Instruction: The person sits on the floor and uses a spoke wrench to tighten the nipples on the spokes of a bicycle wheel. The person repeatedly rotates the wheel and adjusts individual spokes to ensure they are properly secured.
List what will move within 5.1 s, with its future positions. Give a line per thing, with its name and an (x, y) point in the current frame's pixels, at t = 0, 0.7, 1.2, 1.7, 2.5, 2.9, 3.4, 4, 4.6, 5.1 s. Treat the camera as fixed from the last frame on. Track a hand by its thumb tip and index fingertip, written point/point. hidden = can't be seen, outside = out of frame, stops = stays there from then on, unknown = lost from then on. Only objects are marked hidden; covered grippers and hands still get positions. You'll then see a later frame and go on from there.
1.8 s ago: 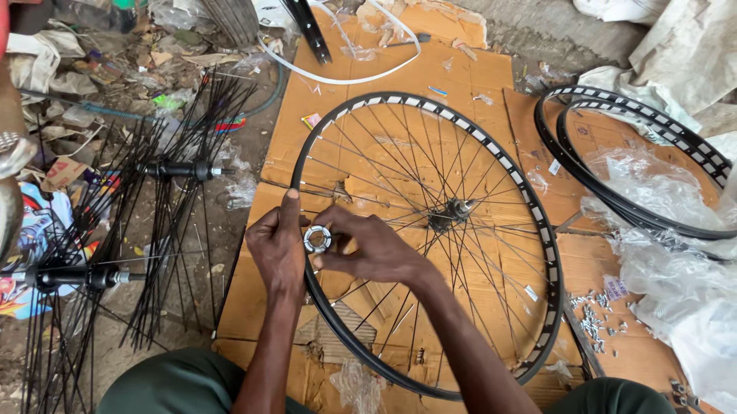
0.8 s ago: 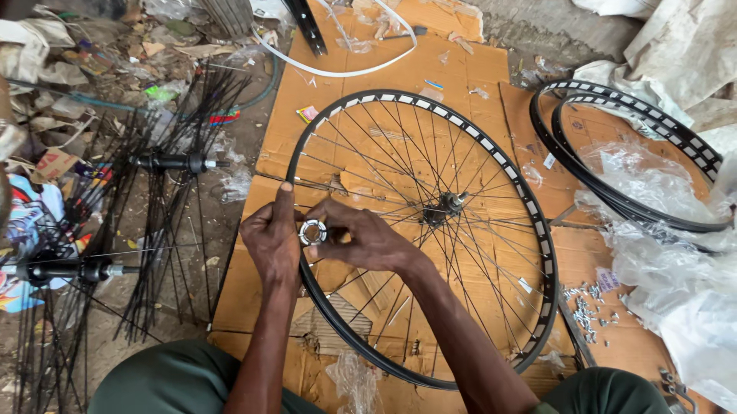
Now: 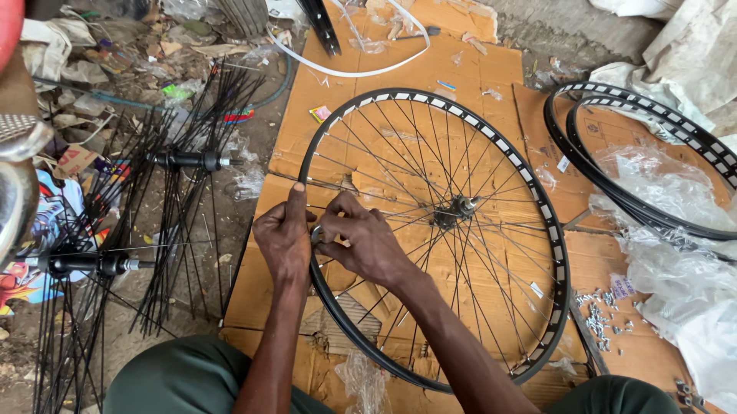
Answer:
round silver spoke wrench: (318, 236) (321, 233) (335, 208) (318, 217) (316, 217) (318, 215) (317, 216) (317, 214) (318, 215) (347, 224)
left hand: (296, 186)/(309, 224) (295, 186)/(296, 233) (291, 188)/(298, 210) (289, 192)/(297, 219) (289, 192)/(297, 218) (289, 191)/(298, 217) (289, 190)/(297, 217) (290, 191)/(296, 224) (291, 192)/(299, 217) (283, 188)/(297, 238)
right hand: (323, 253)/(335, 240) (324, 248)/(335, 240) (333, 223)/(334, 196) (318, 237)/(324, 215) (323, 229)/(328, 218) (318, 227)/(331, 217) (322, 226)/(328, 211) (322, 229)/(331, 212) (316, 234)/(319, 217) (341, 247)/(344, 218)

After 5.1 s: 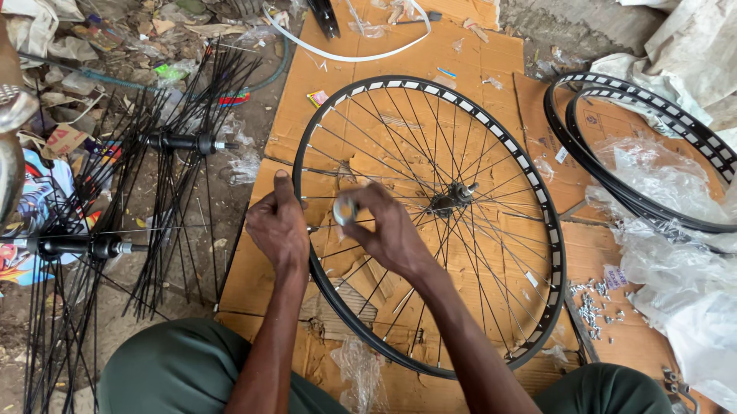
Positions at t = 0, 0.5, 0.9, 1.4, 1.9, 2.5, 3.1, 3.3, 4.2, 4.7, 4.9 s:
round silver spoke wrench: (344, 210) (319, 231) (319, 232) (318, 232) (318, 230) (316, 228) (318, 227) (317, 227) (309, 202) stops
left hand: (280, 173)/(293, 224) (283, 173)/(301, 216) (283, 172)/(302, 211) (284, 171)/(303, 207) (284, 171)/(298, 218) (286, 171)/(299, 219) (287, 170)/(296, 219) (286, 170)/(299, 219) (287, 175)/(287, 206) stops
right hand: (338, 233)/(341, 204) (322, 250)/(331, 226) (321, 246)/(330, 227) (318, 247)/(329, 226) (318, 248)/(325, 224) (316, 248)/(322, 225) (319, 248)/(324, 223) (313, 245)/(323, 233) (315, 215)/(310, 203) (311, 214)/(317, 203) (316, 220)/(323, 205)

